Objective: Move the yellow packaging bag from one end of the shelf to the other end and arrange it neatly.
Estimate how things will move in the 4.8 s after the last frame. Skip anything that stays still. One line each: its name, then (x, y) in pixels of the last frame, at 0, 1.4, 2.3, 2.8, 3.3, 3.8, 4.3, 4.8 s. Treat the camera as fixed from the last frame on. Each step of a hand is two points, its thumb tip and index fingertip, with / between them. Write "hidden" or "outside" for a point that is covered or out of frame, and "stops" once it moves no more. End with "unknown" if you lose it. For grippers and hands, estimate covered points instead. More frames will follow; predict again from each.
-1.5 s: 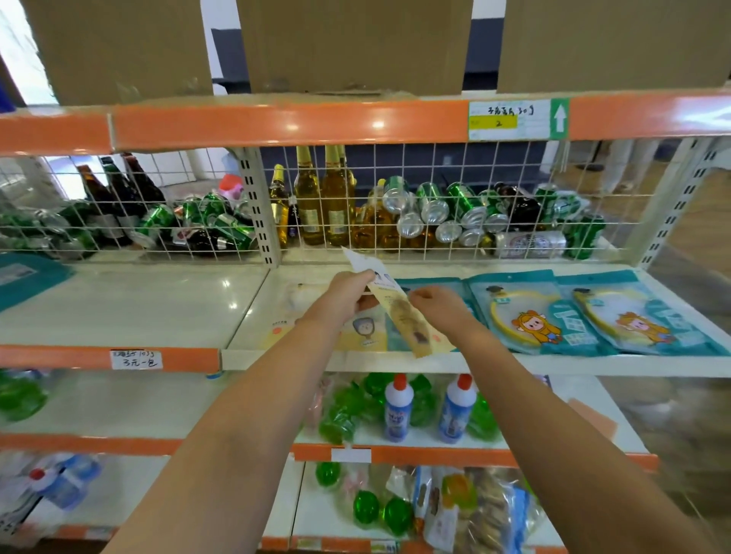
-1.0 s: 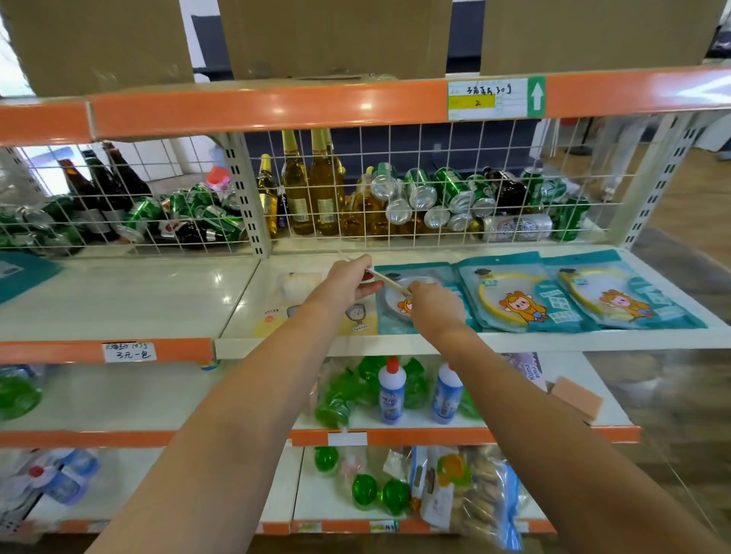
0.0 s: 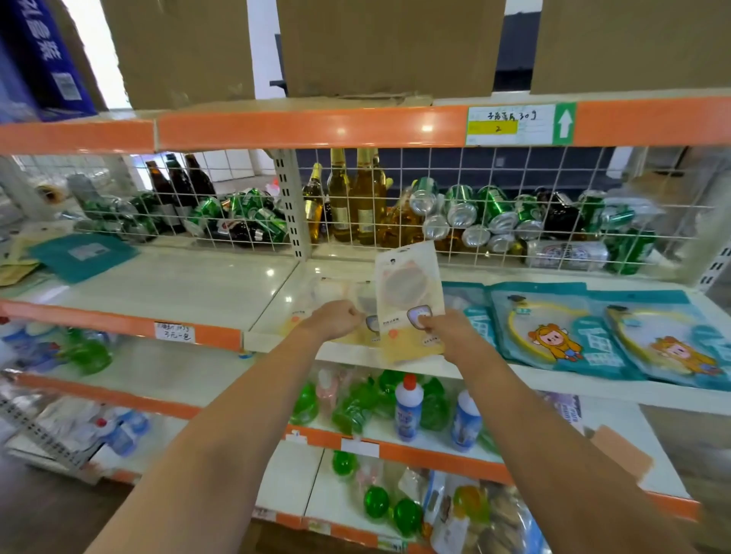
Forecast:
yellow packaging bag with white round item: (409, 302) (330, 313) (266, 301) (274, 305) stops
left hand: (364, 312)/(357, 323) (314, 298)/(316, 305) (253, 293)/(250, 299) (259, 287)/(261, 290) (261, 293)/(253, 292) (257, 292)/(243, 291) (259, 298)/(252, 285) (149, 329)/(144, 319)
right hand: (416, 320)/(420, 316) (405, 310)/(403, 308) (372, 307)/(373, 302) (369, 303)/(372, 300) (366, 299)/(369, 299) (366, 304)/(369, 299) (314, 288)/(319, 276) (168, 317)/(174, 302)

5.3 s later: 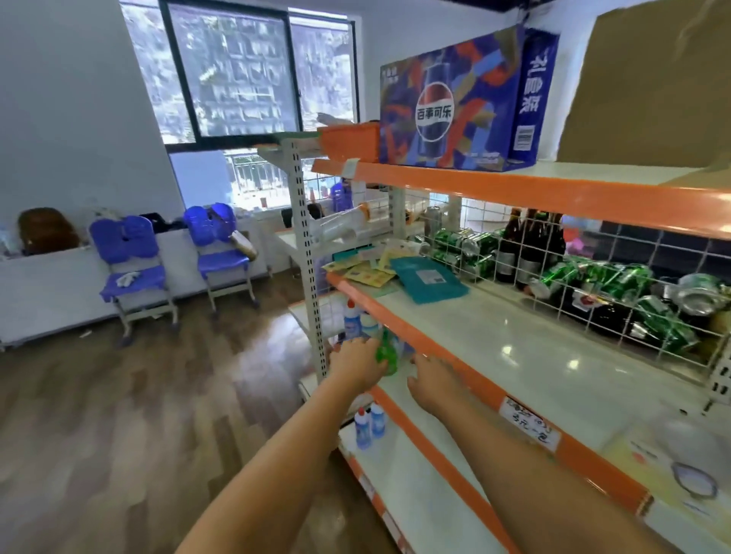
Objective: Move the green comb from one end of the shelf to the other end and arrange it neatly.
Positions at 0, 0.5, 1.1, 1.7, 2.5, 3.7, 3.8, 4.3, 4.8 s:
green comb in clear packet: hidden hidden (370, 253) (370, 253) (367, 250) (373, 258) (380, 257) (409, 294) (449, 352)
left hand: (385, 359)/(376, 344) (347, 323)/(341, 321) (347, 298)/(343, 297) (348, 265)/(348, 265) (354, 255)/(354, 256) (361, 260)/(367, 258) (365, 259)/(370, 258) (399, 288)/(407, 289) (440, 335)/(461, 332)
right hand: (412, 376)/(415, 357) (375, 328)/(379, 319) (372, 291)/(377, 288) (370, 268)/(377, 263) (372, 256)/(374, 261) (375, 268)/(370, 268) (381, 268)/(376, 266) (401, 308)/(408, 306) (435, 368)/(444, 369)

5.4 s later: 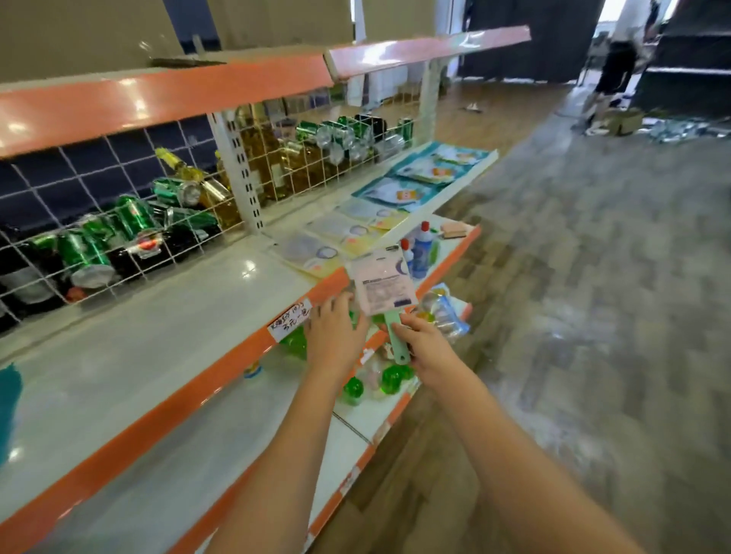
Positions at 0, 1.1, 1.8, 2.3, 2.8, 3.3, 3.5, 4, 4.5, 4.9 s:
green comb in clear packet: (386, 297) (440, 205) (338, 222) (279, 237) (259, 255) (244, 238) (249, 239) (248, 235) (246, 240) (266, 267)
left hand: (360, 307)/(349, 293) (421, 215)/(414, 212) (323, 228)/(309, 232) (250, 242)/(246, 247) (232, 255)/(230, 255) (220, 236)/(210, 240) (220, 227)/(222, 232) (222, 248)/(228, 252) (228, 243)/(230, 243) (247, 264)/(247, 263)
right hand: (391, 327)/(384, 318) (444, 224)/(439, 222) (348, 239)/(337, 241) (293, 255)/(285, 254) (278, 270)/(271, 270) (273, 264)/(265, 254) (273, 268)/(264, 263) (274, 254)/(265, 255) (286, 246)/(275, 249) (297, 238)/(288, 238)

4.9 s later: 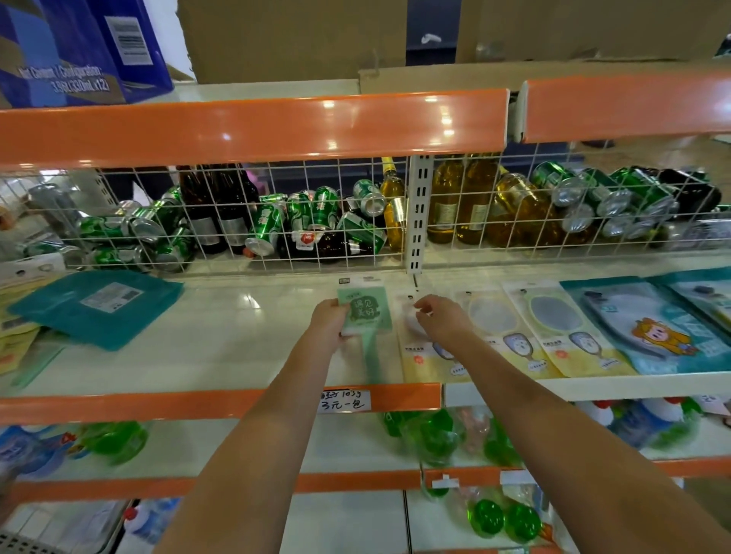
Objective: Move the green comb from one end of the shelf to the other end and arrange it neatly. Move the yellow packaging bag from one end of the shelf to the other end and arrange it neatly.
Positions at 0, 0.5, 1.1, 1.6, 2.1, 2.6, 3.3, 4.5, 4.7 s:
green comb in clear packet: (367, 321) (375, 329) (378, 334) stops
left hand: (351, 308)/(355, 305) (359, 310)/(359, 317) (355, 319)/(344, 319) (371, 319)/(365, 306) (362, 318)/(354, 304) (287, 344)/(281, 328) (80, 419)/(73, 408) outside outside
right hand: (421, 310)/(416, 302) (423, 314)/(421, 298) (420, 323)/(417, 307) (424, 330)/(421, 313) (403, 321)/(399, 306) (317, 340)/(317, 321) (128, 402)/(132, 386) outside/(13, 309) outside/(5, 311)

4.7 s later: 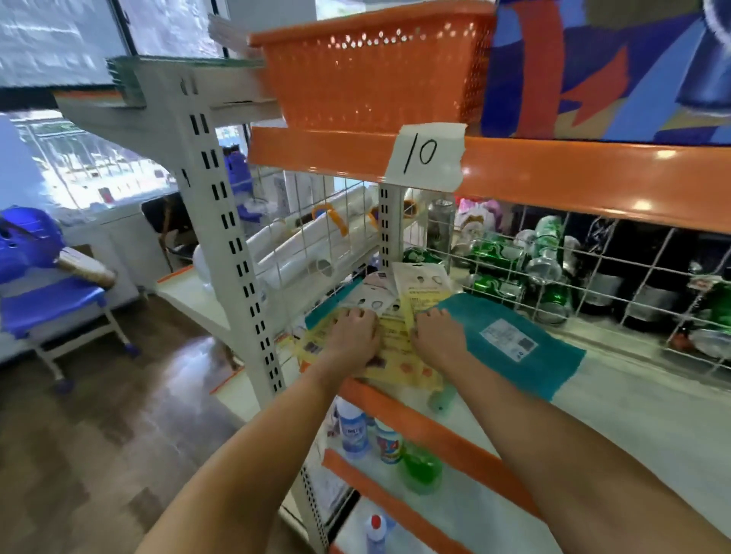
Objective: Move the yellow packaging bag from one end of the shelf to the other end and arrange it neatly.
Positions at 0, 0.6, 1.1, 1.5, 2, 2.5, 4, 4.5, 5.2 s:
yellow packaging bag with grey mirror: (421, 290) (422, 287) (423, 287) (422, 280) (418, 287) (468, 347) hidden hidden hidden
left hand: (377, 331)/(371, 324) (380, 314)/(379, 305) (376, 308)/(374, 307) (384, 319)/(386, 303) (395, 319)/(396, 303) (416, 339)/(423, 329) unknown
right hand: (416, 323)/(419, 317) (410, 320)/(416, 305) (415, 317)/(424, 300) (422, 306)/(420, 303) (441, 301)/(434, 301) (474, 353)/(467, 355) unknown

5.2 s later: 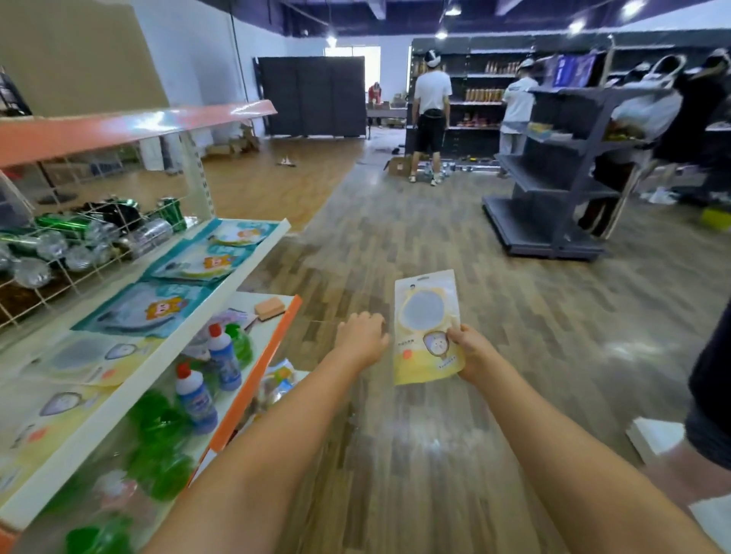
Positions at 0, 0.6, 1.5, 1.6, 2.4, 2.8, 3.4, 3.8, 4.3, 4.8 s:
yellow packaging bag with grey mirror: (427, 327) (391, 282) (281, 234) (266, 230) (186, 274) (177, 281) (163, 282) (123, 309) (94, 364) (91, 365)
left hand: (384, 331)/(378, 322) (356, 290)/(351, 284) (256, 246)/(249, 247) (242, 244)/(235, 247) (169, 295)/(160, 306) (144, 293)/(144, 302) (141, 293)/(137, 299) (92, 319)/(94, 322) (55, 371)/(54, 386) (59, 372)/(50, 386)
right hand: (443, 331)/(431, 333) (390, 271)/(393, 287) (293, 232)/(286, 233) (282, 229)/(273, 229) (204, 268)/(194, 274) (196, 272)/(185, 278) (182, 272)/(173, 279) (163, 281)/(153, 287) (141, 295)/(129, 306) (138, 306)/(126, 308)

